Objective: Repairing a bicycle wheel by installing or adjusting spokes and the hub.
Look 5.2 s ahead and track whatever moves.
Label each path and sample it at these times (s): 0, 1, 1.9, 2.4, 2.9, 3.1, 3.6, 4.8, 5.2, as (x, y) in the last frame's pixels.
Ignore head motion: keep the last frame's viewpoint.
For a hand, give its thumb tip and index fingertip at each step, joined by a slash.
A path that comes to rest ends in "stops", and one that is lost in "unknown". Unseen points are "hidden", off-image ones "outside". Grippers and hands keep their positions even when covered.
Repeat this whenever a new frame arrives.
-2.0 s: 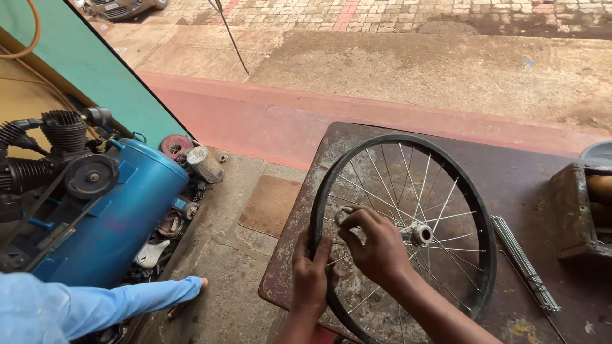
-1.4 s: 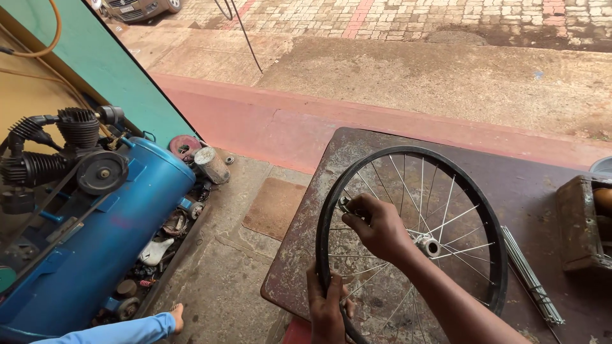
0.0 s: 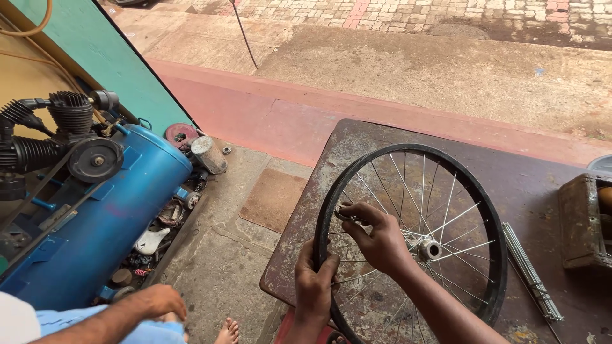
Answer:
small round metal spoke key: (344, 212) (349, 212) (345, 216) (337, 224) (334, 233) (330, 233) (334, 231) (327, 237) (336, 226)
left hand: (336, 256)/(330, 241) (338, 256)/(333, 242) (337, 257)/(333, 247) (331, 262)/(329, 256) (320, 252)/(322, 244) (321, 252)/(326, 248) (322, 251)/(326, 246) (315, 256)/(323, 254) (322, 249)/(327, 246)
right hand: (344, 225)/(342, 215) (353, 216)/(350, 209) (343, 222)/(345, 206) (336, 232)/(337, 213) (334, 243)/(336, 230) (331, 237)/(330, 231) (336, 242)/(337, 236) (328, 240)/(331, 232) (337, 225)/(337, 223)

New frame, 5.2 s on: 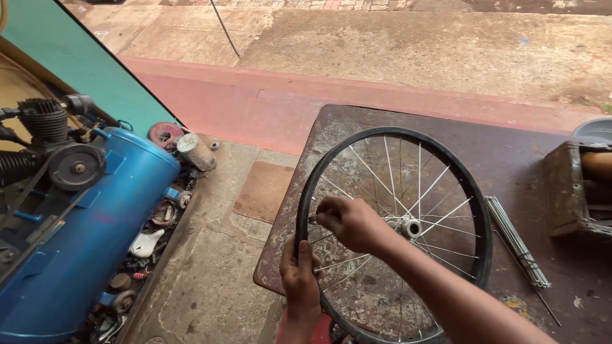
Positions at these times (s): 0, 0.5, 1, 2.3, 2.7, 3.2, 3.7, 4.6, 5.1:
bicycle wheel with black rim: (394, 236) (399, 234) (397, 240) (419, 243) (416, 243) (420, 243) stops
small round metal spoke key: (317, 218) (322, 216) (319, 219) (334, 232) stops
left hand: (304, 242)/(310, 238) (312, 236)/(318, 231) (312, 241)/(307, 222) (316, 232)/(322, 229) (315, 232)/(320, 231) (320, 233)/(324, 231) stops
right hand: (317, 217)/(317, 214) (320, 229)/(326, 226) (320, 223)/(326, 208) (336, 228)/(336, 218) (336, 237)/(337, 223) (337, 235)/(336, 224) (339, 232)/(338, 224) (340, 234)/(338, 222) (343, 229)/(339, 223)

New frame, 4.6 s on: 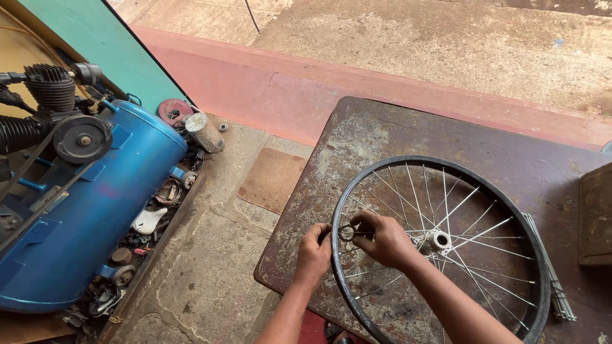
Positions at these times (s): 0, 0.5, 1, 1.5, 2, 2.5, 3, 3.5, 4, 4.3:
bicycle wheel with black rim: (440, 254) (443, 254) (442, 258) (446, 259) (449, 258) (449, 258) (448, 259) (432, 248) (417, 243) (416, 242)
small round metal spoke key: (347, 232) (348, 233) (349, 227) (352, 229) (355, 229) (355, 227) (362, 208) outside stops
left hand: (332, 233)/(335, 229) (332, 232)/(337, 231) (333, 229)/(337, 228) (339, 229)/(343, 228) (339, 230)/(344, 229) (339, 227)/(343, 229) (340, 226)/(345, 227) (327, 225)/(332, 216) (317, 228)/(319, 221) (312, 228)/(314, 218)
right hand: (354, 237)/(353, 224) (358, 233)/(354, 226) (355, 235)/(353, 222) (359, 235)/(359, 224) (358, 242)/(361, 224) (357, 232)/(359, 224) (374, 213)/(371, 214) (575, 293)/(563, 292) outside outside

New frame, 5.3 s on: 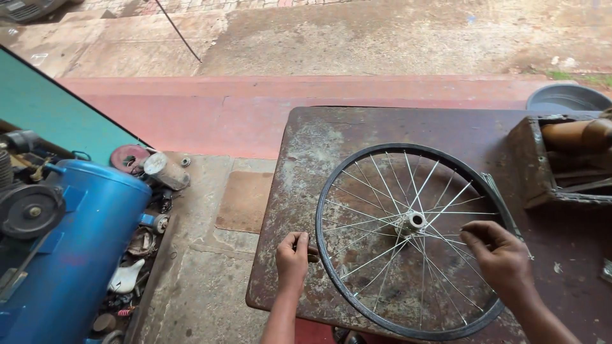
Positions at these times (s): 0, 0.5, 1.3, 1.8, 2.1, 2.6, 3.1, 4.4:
left hand: (306, 232)/(312, 237) (329, 247)/(339, 250) (314, 245)/(321, 244) (316, 241)/(322, 240) (319, 240)/(326, 239) (322, 240)/(327, 237) (320, 242)/(327, 237) (318, 242)/(324, 245)
right hand: (466, 237)/(464, 230) (336, 254)/(332, 252) (341, 233)/(339, 226) (339, 234)/(341, 233) stops

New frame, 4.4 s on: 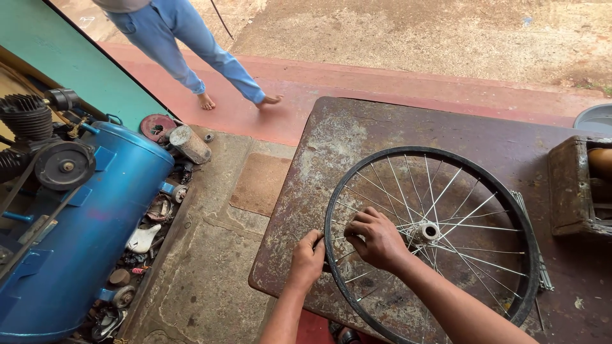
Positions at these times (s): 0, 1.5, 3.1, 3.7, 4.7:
small round metal spoke key: hidden hidden hidden (417, 261) (382, 268)
right hand: (347, 236)/(349, 236) (299, 208)/(303, 187) unknown

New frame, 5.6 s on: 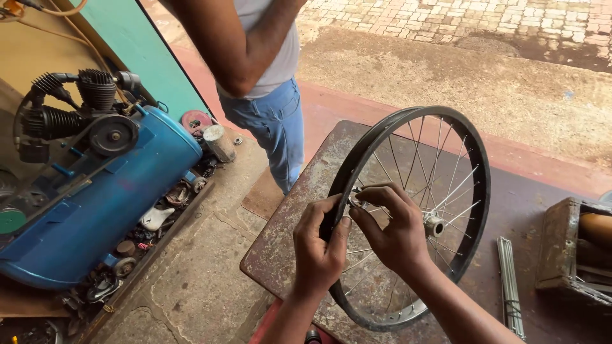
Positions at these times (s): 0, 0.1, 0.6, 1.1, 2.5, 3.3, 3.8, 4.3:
bicycle wheel with black rim: (409, 219) (419, 220) (448, 223) (452, 224) (428, 250) (406, 264) (390, 247) (424, 248)
small round metal spoke key: (356, 197) (366, 197) (386, 204) (383, 214) (358, 229) (335, 231) (330, 232) (343, 232)
left hand: (343, 216)/(341, 198) (353, 217)/(351, 197) (371, 223)/(372, 203) (372, 233)/(372, 214) (347, 226)/(343, 204) (324, 240)/(319, 226) (319, 245)/(320, 235) (336, 251)/(338, 239)
right hand: (354, 212)/(361, 198) (363, 213)/(371, 197) (382, 211)/(388, 204) (392, 229)/(389, 215) (364, 234)/(360, 225) (341, 239)/(341, 232) (333, 241)/(335, 234) (346, 238)/(348, 231)

